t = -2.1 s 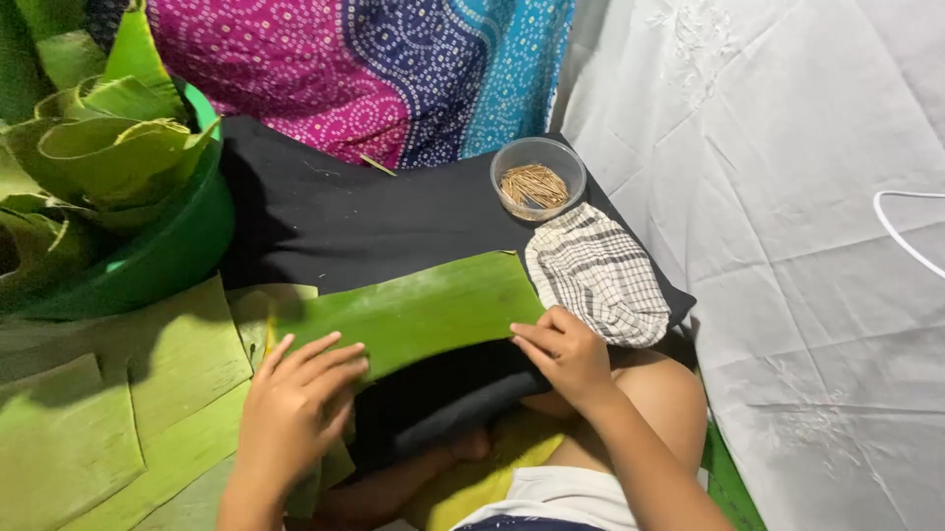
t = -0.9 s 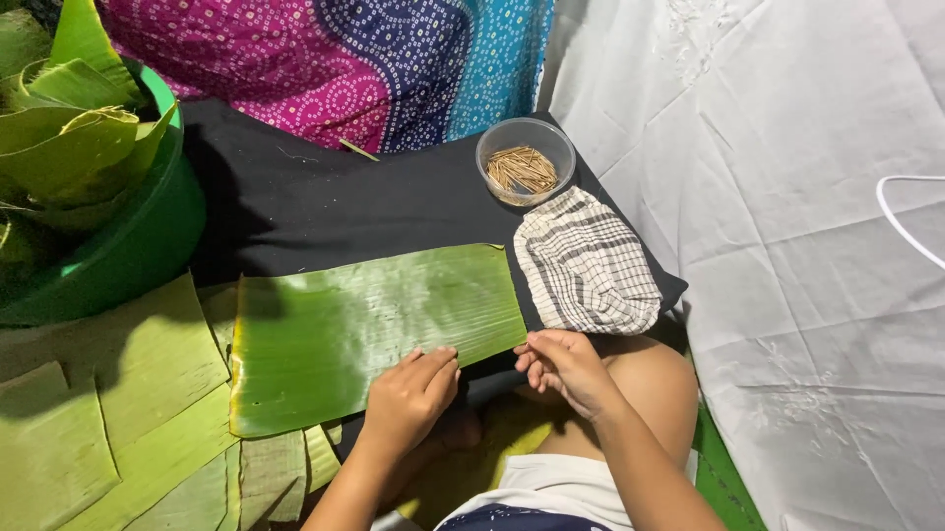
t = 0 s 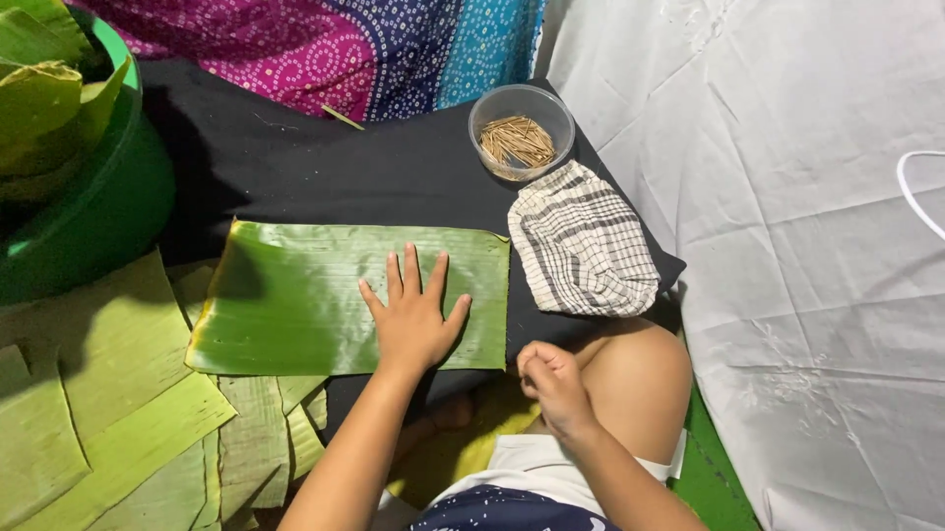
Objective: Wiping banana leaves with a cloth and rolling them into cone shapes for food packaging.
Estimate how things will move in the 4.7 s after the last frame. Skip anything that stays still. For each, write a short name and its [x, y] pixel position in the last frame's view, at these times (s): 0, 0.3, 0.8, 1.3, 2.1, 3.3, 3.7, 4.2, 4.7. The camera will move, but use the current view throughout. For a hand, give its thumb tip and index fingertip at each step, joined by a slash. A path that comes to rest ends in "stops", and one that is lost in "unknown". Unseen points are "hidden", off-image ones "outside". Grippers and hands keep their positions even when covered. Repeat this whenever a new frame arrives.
banana leaf with yellow edge: [354, 298] [354, 297] [368, 294] [355, 310] [349, 262] [419, 307] [409, 300] [366, 360] [362, 344]
left hand: [466, 300]/[437, 255] [466, 294]/[440, 256] [447, 304]/[461, 294] [212, 286]/[334, 256] [312, 329]/[288, 293] [346, 379]/[374, 322] [365, 376]/[330, 325] [287, 347]/[307, 291] [230, 378]/[284, 336]
right hand: [528, 368]/[522, 373] [510, 378]/[522, 381] [499, 337]/[492, 329] [443, 441]/[453, 445] [530, 328]/[502, 321] [428, 266]/[438, 278] [423, 250]/[430, 267] [425, 279]/[428, 265] [421, 325]/[427, 307]

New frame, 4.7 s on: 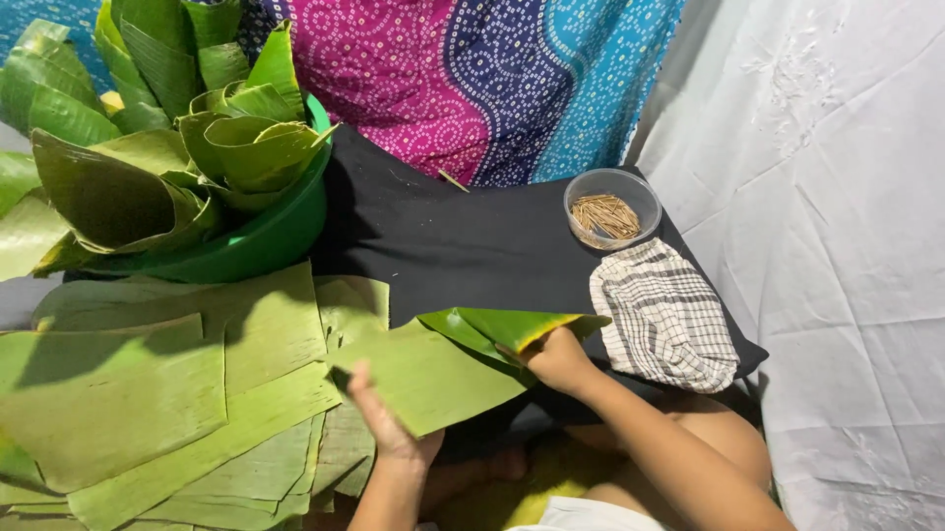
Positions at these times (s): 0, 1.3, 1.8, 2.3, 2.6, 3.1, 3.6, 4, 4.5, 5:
banana leaf with yellow edge: [458, 358] [508, 371] [502, 368] [516, 324] [517, 341] [532, 311] [521, 213] [519, 212] [520, 206] [466, 199]
left hand: [362, 363]/[399, 340] [476, 441]/[496, 352] [458, 401]/[516, 408] [494, 399]/[494, 361] [500, 417]/[471, 336] [487, 341]/[519, 371] [510, 238]/[544, 244] [507, 234]/[537, 235] [511, 234]/[541, 239] [453, 224]/[490, 222]
right hand: [507, 351]/[512, 337] [536, 399]/[527, 393] [545, 419]/[511, 373] [518, 354]/[513, 334] [516, 375]/[511, 364] [548, 321]/[550, 295] [603, 230]/[599, 225] [576, 247]/[585, 246] [586, 217]/[583, 208] [585, 218]/[582, 207]

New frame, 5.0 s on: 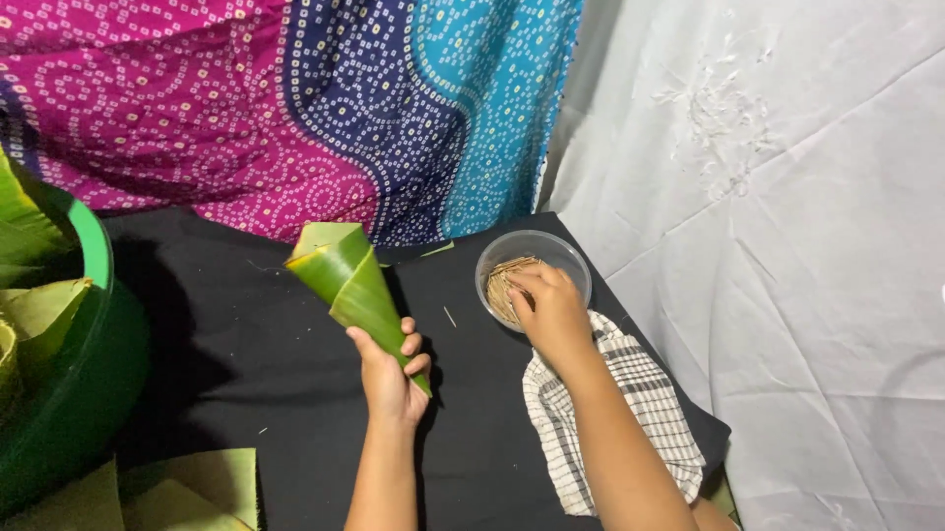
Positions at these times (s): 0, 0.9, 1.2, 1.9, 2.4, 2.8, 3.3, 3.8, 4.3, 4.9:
banana leaf with yellow edge: [354, 289] [368, 291] [367, 292] [396, 282] [394, 277] [402, 273] [421, 267] [424, 271] [420, 270] [418, 266]
left hand: [339, 327]/[392, 313] [355, 332]/[403, 315] [357, 332]/[406, 316] [378, 331]/[421, 318] [380, 331]/[419, 318] [385, 327]/[424, 316] [422, 327]/[433, 297] [426, 332]/[433, 298] [442, 342]/[434, 300] [423, 330]/[427, 305]
right hand: [512, 295]/[507, 281] [459, 333]/[448, 319] [447, 329]/[438, 319] [443, 310]/[441, 302] [442, 311]/[440, 304] [437, 324]/[435, 317] [447, 314]/[443, 313] [444, 319]/[442, 310] [453, 316]/[448, 300] [454, 314]/[449, 291]

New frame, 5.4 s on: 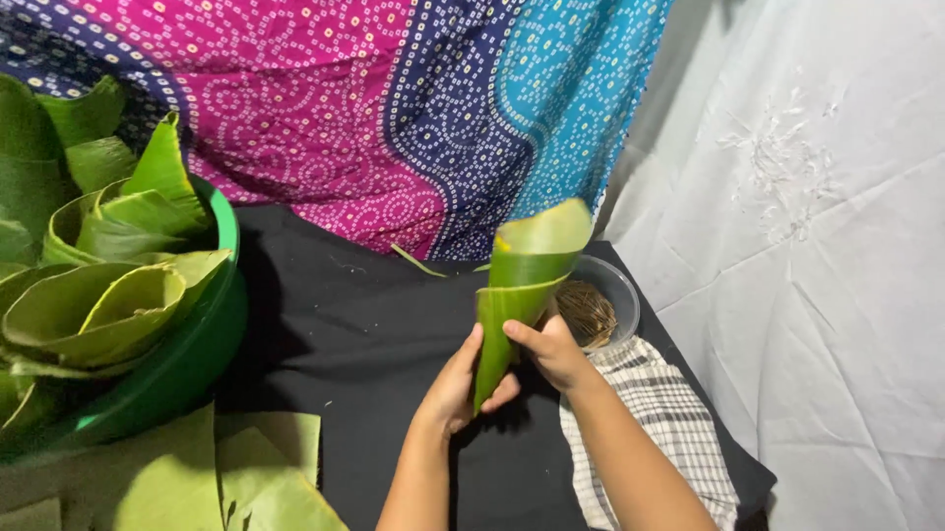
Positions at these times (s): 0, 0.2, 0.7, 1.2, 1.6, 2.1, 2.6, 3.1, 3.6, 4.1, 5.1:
banana leaf with yellow edge: [520, 288] [521, 275] [443, 341] [347, 454] [417, 369] outside outside stops
banana leaf with small dark marks: hidden hidden outside outside outside outside outside outside outside outside [451, 516]
large pale banana leaf sheet: [148, 472] [148, 472] [148, 472] [148, 472] [148, 472] [148, 472] [148, 472] [148, 472] [84, 445] [78, 445] [130, 478]
left hand: [474, 326]/[510, 350] [519, 376]/[469, 321] [405, 440]/[446, 401] outside/[315, 452] outside/[203, 526] outside outside outside/[124, 498] outside/[41, 517] outside outside/[360, 489]
right hand: [509, 330]/[514, 285] [493, 315]/[523, 280] [480, 388]/[512, 281] outside/[364, 513] [463, 384]/[423, 375] outside [47, 421]/[10, 399] [226, 494]/[257, 404] [278, 491]/[291, 457] [255, 477]/[261, 467] [618, 417]/[619, 393]

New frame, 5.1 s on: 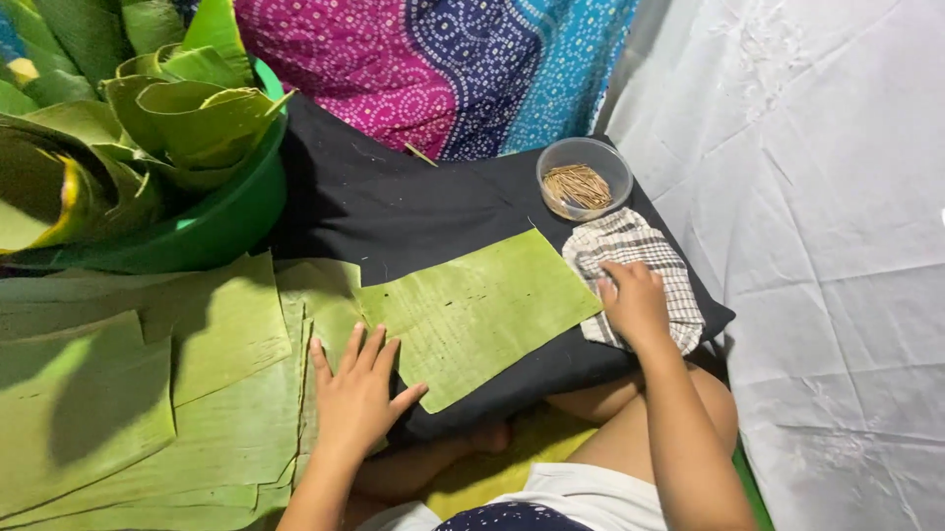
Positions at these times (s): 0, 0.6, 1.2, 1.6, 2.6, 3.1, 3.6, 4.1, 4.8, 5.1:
banana leaf with small dark marks: [475, 314] [474, 313] [490, 291] [458, 311] [458, 312] [452, 306] [482, 339] [478, 326] [494, 297] [454, 331]
checkered cloth: [635, 277] [636, 277] [410, 324] [572, 278] [628, 277] [670, 296] [670, 296] [657, 286] [433, 341] [504, 303]
left hand: [424, 388]/[390, 341] [424, 387]/[379, 339] [403, 387]/[391, 336] [418, 394]/[378, 342] [441, 422]/[417, 350] [421, 376]/[427, 363] [365, 289]/[379, 275] [411, 395]/[389, 343] [381, 395]/[370, 362] [403, 401]/[381, 342]
right hand: [603, 283]/[604, 265] [628, 267]/[639, 249] [375, 380]/[367, 329] [562, 288]/[557, 261] [622, 283]/[614, 249] [550, 352]/[532, 324] [587, 224]/[592, 209] [609, 285]/[631, 257] [393, 368]/[376, 322] [473, 308]/[464, 270]

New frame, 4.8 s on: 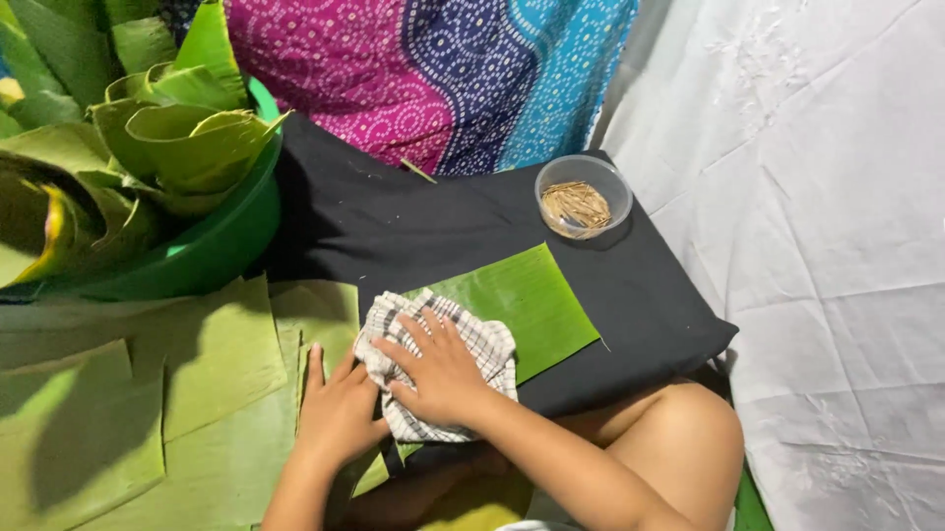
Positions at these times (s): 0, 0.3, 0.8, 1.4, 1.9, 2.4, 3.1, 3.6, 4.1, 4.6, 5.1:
banana leaf with small dark marks: [499, 317] [458, 355] [502, 322] [477, 345] [485, 328] [488, 327] [495, 331] [487, 325] [487, 328] [502, 331] [483, 323]
checkered cloth: [437, 361] [508, 321] [455, 363] [623, 307] [642, 309] stops
left hand: [382, 414]/[370, 380] [404, 419]/[382, 359] [397, 425]/[379, 383] [408, 426]/[388, 364] [416, 419]/[424, 390] [424, 421]/[423, 387] [409, 436]/[430, 387] [409, 419]/[432, 380] [406, 416]/[428, 385] [439, 428]/[453, 402] [415, 403]/[420, 385]
right hand: [394, 386]/[378, 339] [475, 324]/[466, 285] [406, 384]/[396, 339] [618, 300]/[600, 268] [475, 444]/[460, 406] [459, 436]/[456, 428] [476, 408]/[473, 418] [475, 436]/[473, 401] [477, 413]/[475, 403] [465, 420]/[456, 407] [474, 420]/[469, 395]

